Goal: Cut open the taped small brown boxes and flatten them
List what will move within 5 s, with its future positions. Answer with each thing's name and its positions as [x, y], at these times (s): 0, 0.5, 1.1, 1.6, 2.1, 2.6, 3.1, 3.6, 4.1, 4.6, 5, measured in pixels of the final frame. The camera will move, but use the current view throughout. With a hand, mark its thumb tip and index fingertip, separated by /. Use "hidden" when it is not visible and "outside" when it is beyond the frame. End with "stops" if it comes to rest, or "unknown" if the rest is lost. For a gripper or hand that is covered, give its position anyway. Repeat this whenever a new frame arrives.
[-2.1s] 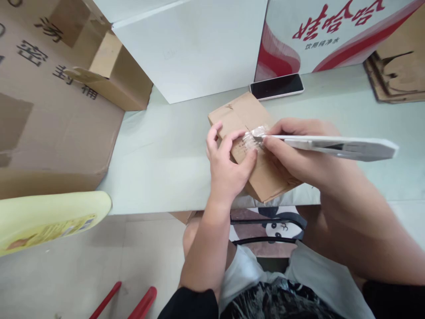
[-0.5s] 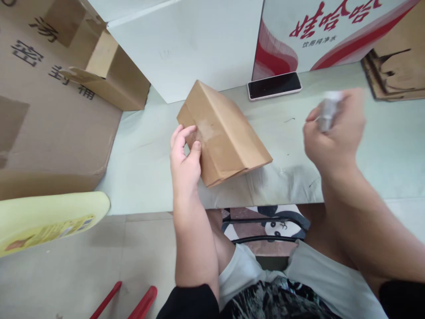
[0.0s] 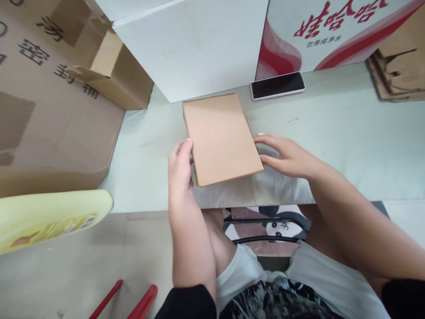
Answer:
small brown cardboard box with clear tape: [221, 139] [219, 131] [223, 132] [232, 126] [233, 128] [234, 127] [239, 126] [237, 122] [223, 94] [223, 104] [214, 140]
left hand: [190, 135]/[193, 144] [193, 136]/[188, 143] [193, 135]/[181, 144] [186, 138]/[189, 124] [188, 139]/[182, 119] [186, 137]/[186, 119] [203, 143]/[197, 137] [199, 141]/[190, 132] [185, 135]/[161, 123] [152, 149]/[156, 134] [177, 143]/[167, 133]
right hand: [256, 158]/[247, 147] [256, 158]/[253, 135] [262, 171]/[253, 125] [266, 139]/[273, 117] [269, 136]/[277, 119] [274, 134]/[279, 121] [276, 130]/[283, 113] [273, 137]/[283, 117] [275, 139]/[278, 125] [273, 144]/[273, 136] [260, 150]/[262, 140]

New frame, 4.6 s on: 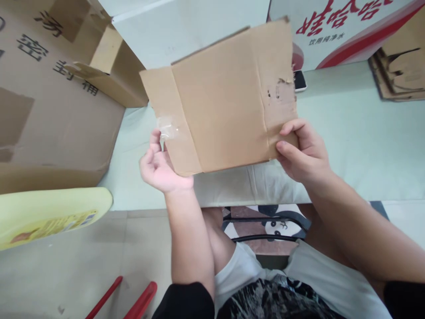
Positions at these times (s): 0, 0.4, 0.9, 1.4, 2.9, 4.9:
small brown cardboard box with clear tape: [224, 102] [215, 138] [226, 134] [218, 120] [236, 132] [227, 126]
left hand: [152, 147]/[156, 132] [176, 141]/[167, 131] [200, 137]/[205, 138] [189, 138]/[192, 136] [237, 146]/[227, 149] [171, 126]/[193, 120]
right hand: [273, 143]/[273, 135] [260, 149]/[262, 139] [251, 151]/[252, 158] [258, 148]/[258, 139] [288, 134]/[292, 127] [380, 115]/[315, 110]

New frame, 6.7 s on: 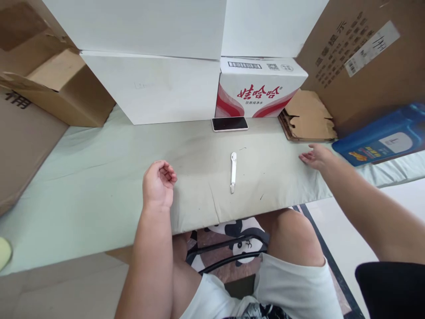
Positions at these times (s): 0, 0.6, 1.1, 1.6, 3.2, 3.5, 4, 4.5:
small brown cardboard box with loose flaps: [72, 90] [72, 90] [72, 90] [77, 100] [191, 190] [190, 185] [209, 172] [207, 173]
left hand: [165, 163]/[164, 166] [175, 159]/[174, 163] [140, 172]/[146, 177] [93, 184]/[103, 192] [169, 165]/[149, 170] [164, 167]/[151, 158] [187, 166]/[158, 146] [183, 161]/[173, 146]
right hand: [310, 134]/[308, 138] [294, 122]/[296, 124] [220, 133]/[217, 131] [45, 112]/[37, 107] [223, 255]/[202, 230] [223, 224]/[227, 219] [231, 181]/[225, 157] [235, 168]/[229, 163]

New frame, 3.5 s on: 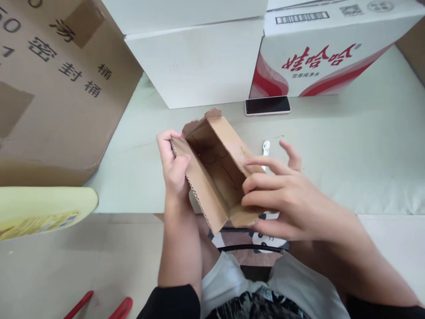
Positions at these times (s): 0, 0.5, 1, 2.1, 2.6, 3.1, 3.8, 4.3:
small brown cardboard box with loose flaps: [216, 170] [237, 159] [234, 159] [220, 178] [221, 177] [237, 151] [218, 157] [213, 153]
left hand: [192, 151]/[180, 141] [214, 151]/[187, 129] [210, 145]/[201, 130] [190, 145]/[187, 135] [190, 146]/[214, 150] [173, 156]/[184, 138] [209, 158]/[206, 146] [205, 153]/[198, 139]
right hand: [246, 217]/[250, 212] [260, 173]/[257, 146] [266, 159]/[260, 152] [245, 203]/[228, 186] [243, 229]/[217, 193] [267, 195]/[250, 151] [247, 195]/[233, 155] [242, 173]/[233, 151]

